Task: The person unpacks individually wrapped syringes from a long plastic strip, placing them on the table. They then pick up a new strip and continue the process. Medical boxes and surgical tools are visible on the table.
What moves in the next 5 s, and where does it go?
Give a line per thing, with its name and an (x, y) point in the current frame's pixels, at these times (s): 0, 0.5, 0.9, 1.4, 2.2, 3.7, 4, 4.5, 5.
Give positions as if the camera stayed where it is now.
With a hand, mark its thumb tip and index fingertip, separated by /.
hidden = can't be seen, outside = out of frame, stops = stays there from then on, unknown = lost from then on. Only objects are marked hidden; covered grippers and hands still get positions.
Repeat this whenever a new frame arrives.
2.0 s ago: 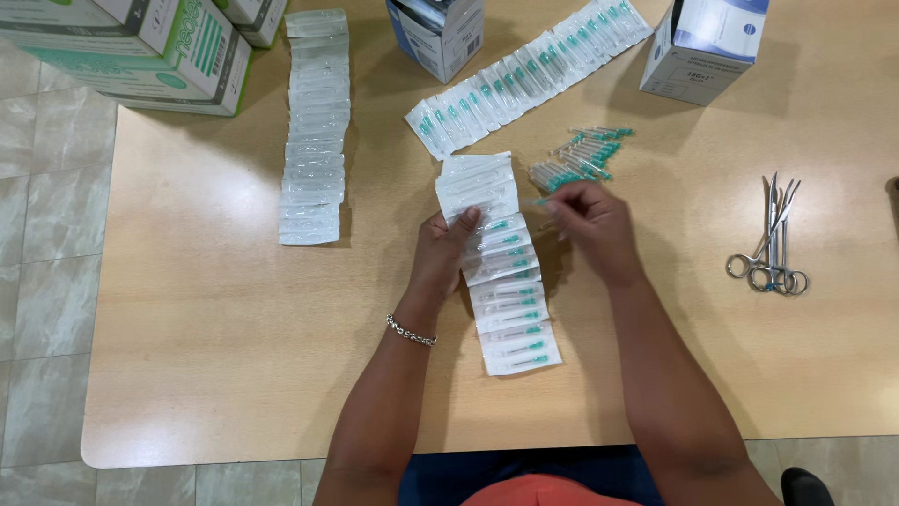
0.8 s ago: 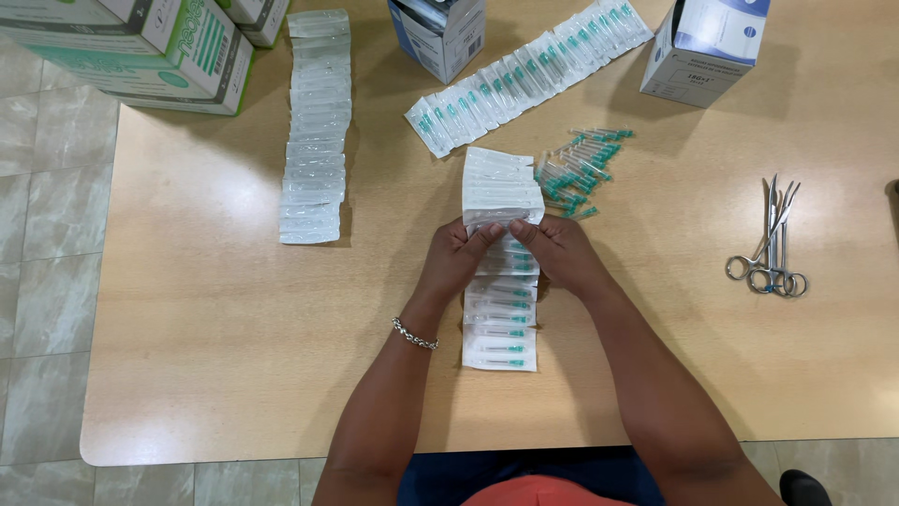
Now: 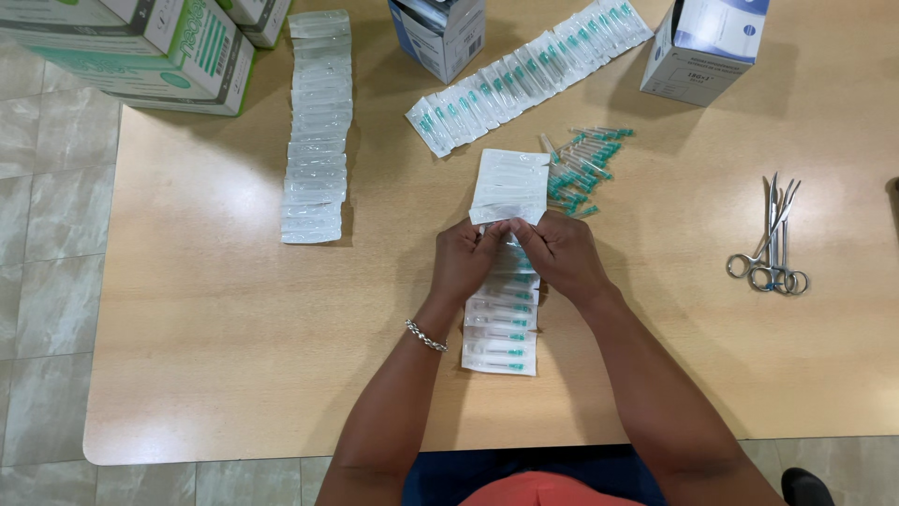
white needle blister strip: (506, 260) (503, 256) (506, 259) (505, 252) (498, 249) stops
green capped needle: hidden (501, 224) (515, 222) (583, 164) hidden hidden hidden hidden hidden
green capped needle: hidden hidden hidden hidden hidden (544, 199) (570, 170) hidden hidden
left hand: (504, 213)/(504, 238) (506, 209)/(501, 239) (487, 214)/(486, 248) (473, 206)/(477, 244) (504, 221)/(504, 229) (472, 212)/(480, 236) (470, 212)/(477, 237) (507, 220)/(502, 230) (508, 222)/(504, 231)
right hand: (510, 213)/(535, 247) (522, 218)/(520, 221) (523, 217)/(520, 217) (582, 183)/(597, 168) (516, 213)/(519, 248) (545, 199)/(542, 192) (583, 182)/(581, 172) (515, 215)/(506, 230) (519, 215)/(531, 254)

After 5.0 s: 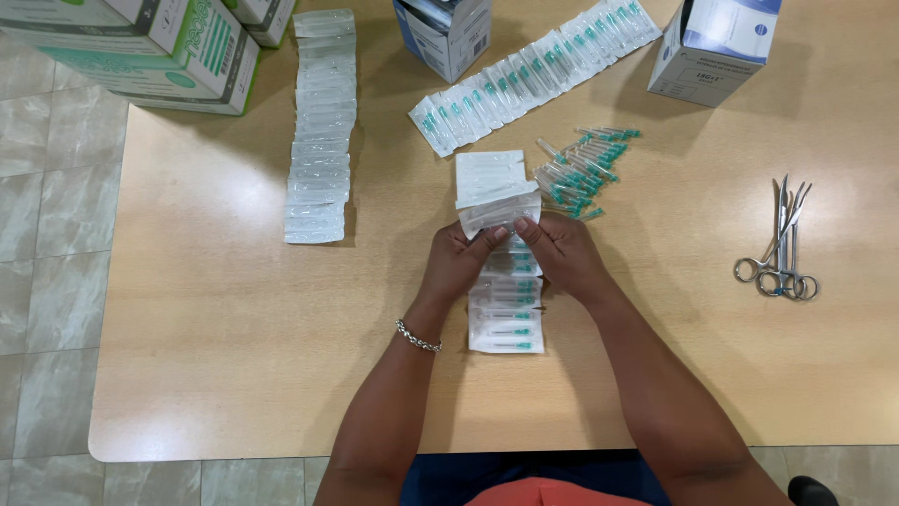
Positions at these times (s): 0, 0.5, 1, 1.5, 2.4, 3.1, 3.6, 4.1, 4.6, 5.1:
white needle blister strip: (503, 245) (501, 240) (506, 243) (503, 233) stops
green capped needle: hidden (501, 215) (514, 226) (570, 183) hidden hidden hidden hidden hidden hidden
green capped needle: hidden hidden hidden hidden hidden (508, 223) (571, 174) hidden hidden hidden
left hand: (512, 224)/(508, 232) (503, 211)/(499, 227) (501, 230)/(489, 254) (496, 212)/(487, 246) (511, 227)/(506, 230) (508, 221)/(501, 226) (499, 210)/(498, 226) (519, 232)/(509, 234) (515, 229)/(507, 243) (514, 223)/(507, 230)
right hand: (523, 216)/(536, 255) (537, 209)/(523, 206) (527, 228)/(531, 216) (580, 185)/(589, 180) (518, 220)/(526, 252) (537, 209)/(527, 212) (587, 179)/(591, 171) (527, 219)/(527, 243) (517, 213)/(546, 246) (543, 207)/(532, 217)

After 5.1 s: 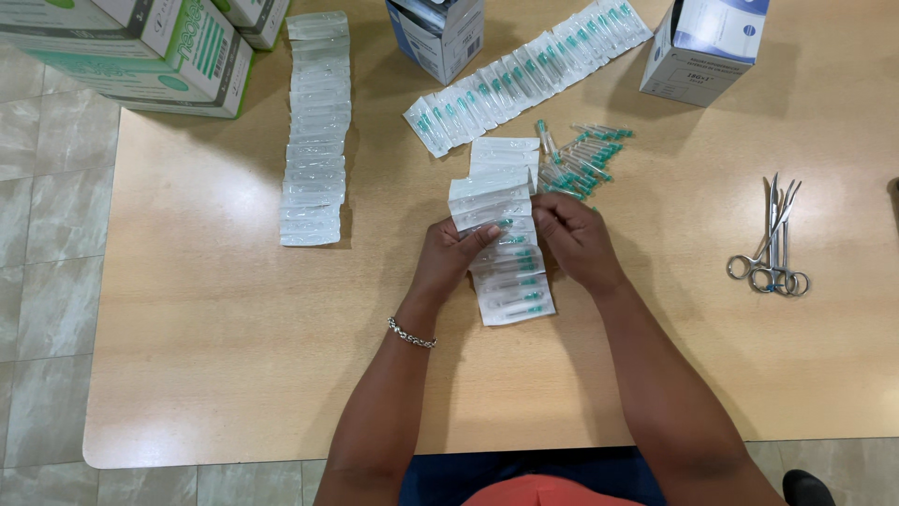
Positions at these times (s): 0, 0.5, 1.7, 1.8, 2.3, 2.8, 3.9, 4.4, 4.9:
white needle blister strip: (499, 228) (499, 227) (501, 211) (503, 211) (495, 219) (493, 219) (498, 215) (496, 207) (489, 211)
green capped needle: (500, 224) (566, 174) hidden hidden hidden hidden hidden hidden hidden
green capped needle: hidden hidden hidden hidden (506, 225) (565, 186) hidden hidden hidden
left hand: (509, 221)/(502, 229) (489, 212)/(491, 235) (505, 223)/(500, 229) (498, 227)/(495, 231) (489, 210)/(490, 222) (461, 207)/(472, 228) (506, 225)/(502, 233) (502, 226)/(499, 232) (483, 216)/(490, 230)
right hand: (537, 205)/(527, 216) (583, 177)/(585, 173) (510, 221)/(540, 248) (509, 227)/(541, 252) (520, 222)/(515, 220) (586, 189)/(584, 184) (520, 216)/(541, 248) (522, 217)/(532, 236) (537, 209)/(534, 203)

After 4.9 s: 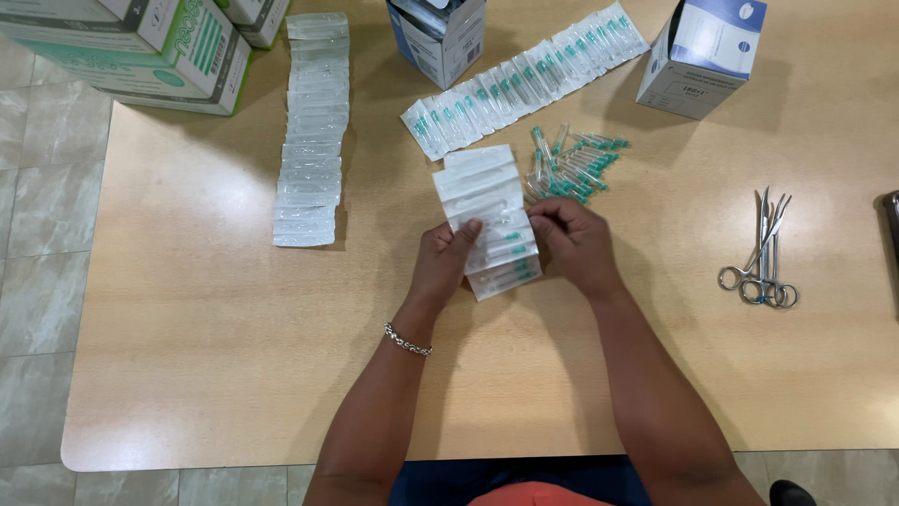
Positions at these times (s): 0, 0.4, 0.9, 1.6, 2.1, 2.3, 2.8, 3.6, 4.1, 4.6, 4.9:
green capped needle: (517, 214) (572, 173) hidden hidden hidden hidden hidden hidden hidden hidden hidden
green capped needle: hidden hidden hidden hidden (502, 228) (530, 216) (573, 182) hidden hidden hidden hidden
green capped needle: hidden hidden hidden hidden hidden hidden hidden hidden (499, 231) (513, 232) (574, 185)
left hand: (480, 221)/(487, 236) (470, 219)/(482, 235) (509, 230)/(505, 241) (497, 231)/(494, 251) (505, 223)/(500, 239) (488, 222)/(490, 245) (485, 220)/(484, 251) (511, 238)/(505, 252) (505, 232)/(500, 242) (505, 245)/(500, 257) (494, 240)/(490, 256)
right hand: (534, 216)/(531, 210) (576, 187)/(585, 178) (510, 218)/(510, 246) (512, 226)/(538, 252) (523, 229)/(522, 222) (534, 219)/(535, 214) (573, 197)/(586, 189) (516, 223)/(540, 253) (532, 215)/(527, 214) (522, 235)/(526, 224) (590, 188)/(594, 183)

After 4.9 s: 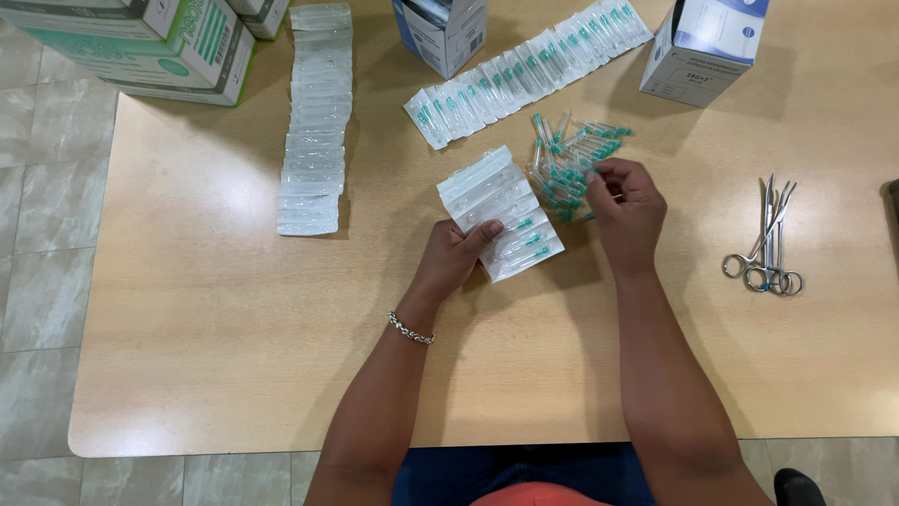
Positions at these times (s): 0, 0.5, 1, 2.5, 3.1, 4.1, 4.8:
white needle blister strip: (497, 209) (492, 208) (494, 201) (484, 198) (490, 190) (488, 191) (482, 189)
green capped needle: hidden hidden hidden hidden hidden (509, 218) (554, 197)
left hand: (496, 228)/(492, 244) (504, 216)/(505, 231) (508, 218)/(502, 227) (493, 214)/(499, 218) (507, 226)/(504, 241) (487, 209)/(498, 230) (477, 205)/(492, 229)
right hand: (592, 175)/(596, 169) (518, 217)/(517, 240) (518, 209)/(537, 242) (517, 217)/(535, 239) (514, 208)/(543, 243) (529, 217)/(521, 210) (561, 181)/(560, 188)

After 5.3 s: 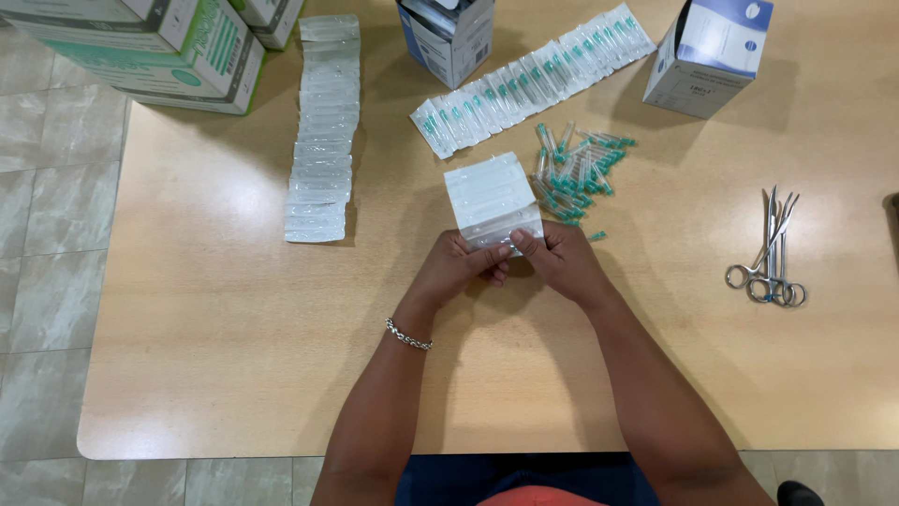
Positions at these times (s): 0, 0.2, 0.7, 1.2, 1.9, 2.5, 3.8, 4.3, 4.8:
white needle blister strip: (494, 202) (490, 199) (502, 196) (490, 196) (473, 197) (476, 193) (298, 91) (309, 143) (312, 141)
green capped needle: hidden hidden hidden (502, 241) (501, 238) (500, 236) (515, 217) (516, 216) (533, 205)
left hand: (510, 249)/(505, 257) (505, 243)/(501, 249) (514, 238)/(504, 254) (501, 236)/(498, 249) (501, 239)/(497, 260) (493, 226)/(493, 256) (285, 130)/(288, 145) (305, 168)/(272, 182) (478, 118)/(440, 92)
right hand: (516, 229)/(536, 262) (506, 225)/(539, 254) (517, 222)/(538, 254) (513, 225)/(512, 255) (517, 227)/(535, 258) (514, 235)/(509, 228) (533, 214)/(533, 210) (532, 217)/(532, 211) (529, 226)/(528, 221)

